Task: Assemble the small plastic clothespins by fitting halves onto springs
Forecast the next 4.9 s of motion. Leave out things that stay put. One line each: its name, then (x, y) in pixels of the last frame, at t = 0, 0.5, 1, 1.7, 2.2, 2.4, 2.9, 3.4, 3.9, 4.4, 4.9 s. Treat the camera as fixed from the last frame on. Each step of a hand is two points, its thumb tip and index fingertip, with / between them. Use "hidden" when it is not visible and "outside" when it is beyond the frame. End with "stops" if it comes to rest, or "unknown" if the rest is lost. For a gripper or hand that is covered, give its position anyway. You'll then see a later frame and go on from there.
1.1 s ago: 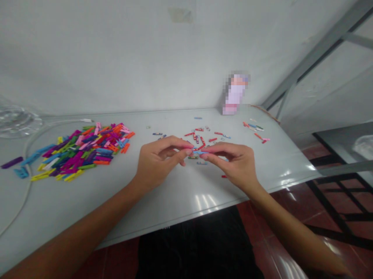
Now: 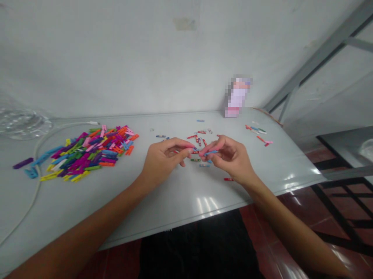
light blue clothespin half: (212, 153) (200, 142) (183, 131) (188, 136) (187, 138) (187, 139) (186, 139) (184, 139) (185, 142) (183, 139) (183, 135)
small metal spring: (195, 150) (187, 140) (176, 134) (181, 139) (180, 141) (180, 141) (179, 141) (179, 142) hidden hidden hidden
left hand: (194, 150)/(193, 147) (187, 142)/(184, 140) (176, 134)/(173, 133) (182, 139)/(177, 139) (180, 142)/(178, 141) (179, 143)/(177, 143) (179, 141)/(178, 142) (181, 143)/(178, 142) (179, 144)/(181, 145) (181, 139)/(182, 143) (181, 136)/(180, 141)
right hand: (205, 158)/(213, 155) (197, 146)/(195, 141) (179, 132)/(179, 131) (183, 139)/(183, 138) (183, 142)/(183, 142) (182, 143)/(182, 143) (181, 141)/(181, 140) (180, 143)/(180, 140) (181, 145)/(179, 142) (184, 141)/(181, 137) (183, 138)/(180, 135)

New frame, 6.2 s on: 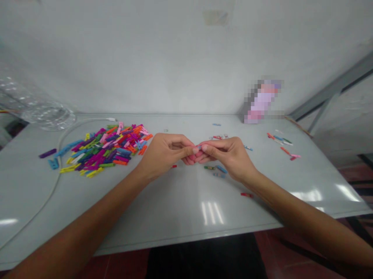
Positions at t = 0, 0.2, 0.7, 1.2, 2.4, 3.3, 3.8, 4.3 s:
light blue clothespin half: (221, 169) (221, 169) (221, 169) (221, 169) (221, 169) (223, 167) (206, 141) (204, 144)
left hand: (206, 150)/(196, 154) (202, 148)/(196, 153) (205, 146)/(194, 150) (200, 146)/(191, 150) (199, 148)/(199, 145) stops
right hand: (199, 148)/(193, 150) (199, 148)/(193, 149) (196, 145)/(191, 147) (196, 147)/(191, 150) (198, 146)/(198, 147) (222, 165)/(219, 165) (206, 145)/(210, 139) (207, 147)/(209, 148)

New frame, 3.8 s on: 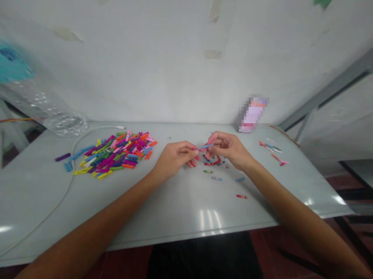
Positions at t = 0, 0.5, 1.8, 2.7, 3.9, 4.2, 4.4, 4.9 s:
light blue clothespin half: (197, 151) (199, 152) (203, 156) (202, 157) (201, 149) stops
light blue clothespin half: (206, 146) (205, 150) (206, 154) (204, 156) (204, 148) stops
left hand: (203, 152)/(198, 153) (203, 155)/(199, 153) (208, 157)/(201, 159) (209, 159)/(203, 160) (204, 154)/(202, 159) (204, 153)/(202, 157) stops
right hand: (206, 151)/(209, 146) (206, 152)/(209, 153) (205, 158)/(210, 158) (203, 157)/(206, 158) (197, 159)/(198, 142) stops

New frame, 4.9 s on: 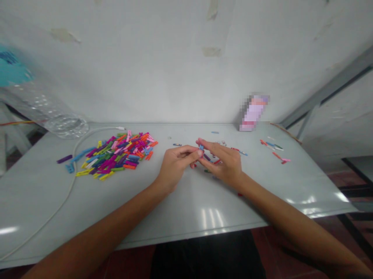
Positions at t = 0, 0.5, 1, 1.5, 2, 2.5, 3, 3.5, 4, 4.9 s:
light blue clothespin half: (200, 148) (199, 147) (203, 150) (204, 153) (201, 155) (204, 157) stops
light blue clothespin half: (202, 147) (202, 147) (205, 150) (206, 153) (204, 155) (206, 158) stops
left hand: (205, 153)/(203, 155) (204, 152)/(201, 154) (207, 155)/(203, 154) (208, 162)/(203, 151) (207, 163)/(207, 150) (209, 165)/(208, 155) (207, 165)/(211, 155) (210, 165)/(211, 150) (208, 164)/(210, 149) (210, 166)/(212, 149)
right hand: (199, 157)/(197, 142) (199, 159)/(196, 143) (203, 151)/(203, 152) (205, 148)/(205, 151) (208, 150)/(205, 158) (203, 169)/(204, 167) (202, 166)/(201, 168) (210, 156)/(206, 166) (209, 156)/(203, 161) (207, 157)/(202, 160)

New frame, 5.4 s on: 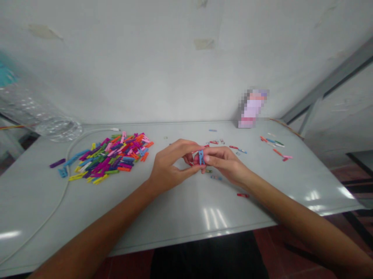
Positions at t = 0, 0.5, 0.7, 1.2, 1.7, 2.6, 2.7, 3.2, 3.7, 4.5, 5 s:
light blue clothespin half: (200, 158) (200, 155) (200, 150) (200, 152) (201, 152) (202, 157) (202, 157) (201, 154) (159, 138) hidden hidden
light blue clothespin half: (202, 158) (202, 155) (200, 148) (200, 150) (201, 150) (202, 155) (202, 155) (201, 152) (159, 136) hidden hidden
left hand: (206, 165)/(205, 151) (204, 163)/(204, 148) (199, 155)/(199, 147) (197, 154)/(197, 150) (199, 154)/(196, 151) (198, 157)/(200, 156) (198, 157)/(199, 156) (196, 154)/(198, 153) (158, 141)/(154, 139) (197, 157)/(200, 155) (205, 163)/(210, 162)
right hand: (202, 159)/(198, 164) (201, 157)/(199, 161) (200, 153)/(199, 152) (203, 156)/(201, 152) (203, 155)/(201, 152) (204, 161)/(204, 157) (205, 161)/(204, 157) (202, 162)/(202, 146) (208, 148)/(202, 145) (210, 162)/(207, 160) (219, 143)/(212, 139)

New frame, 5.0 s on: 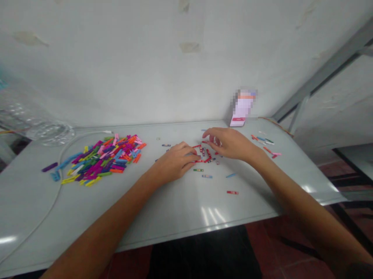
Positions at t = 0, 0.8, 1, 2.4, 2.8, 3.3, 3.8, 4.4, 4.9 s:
light blue clothespin half: (204, 130) (204, 130) (204, 130) (204, 130) (204, 130) (204, 130) (204, 130) (204, 130) (202, 139)
small metal spring: hidden hidden hidden hidden hidden (202, 139) (195, 152) (192, 150) (191, 150)
left hand: (197, 163)/(202, 162) (193, 156)/(197, 154) (192, 157)/(196, 153) (187, 151)/(188, 145) (185, 147)/(188, 147) (189, 149)/(191, 148) (197, 157)/(192, 155) (192, 154)/(193, 152) (191, 152)/(191, 150)
right hand: (210, 143)/(204, 139) (207, 146)/(203, 140) (205, 148)/(200, 138) (207, 145)/(203, 144) (205, 141)/(201, 135) (201, 142)/(201, 144) (194, 156)/(198, 154) (210, 133)/(207, 127) (204, 140)/(202, 139)

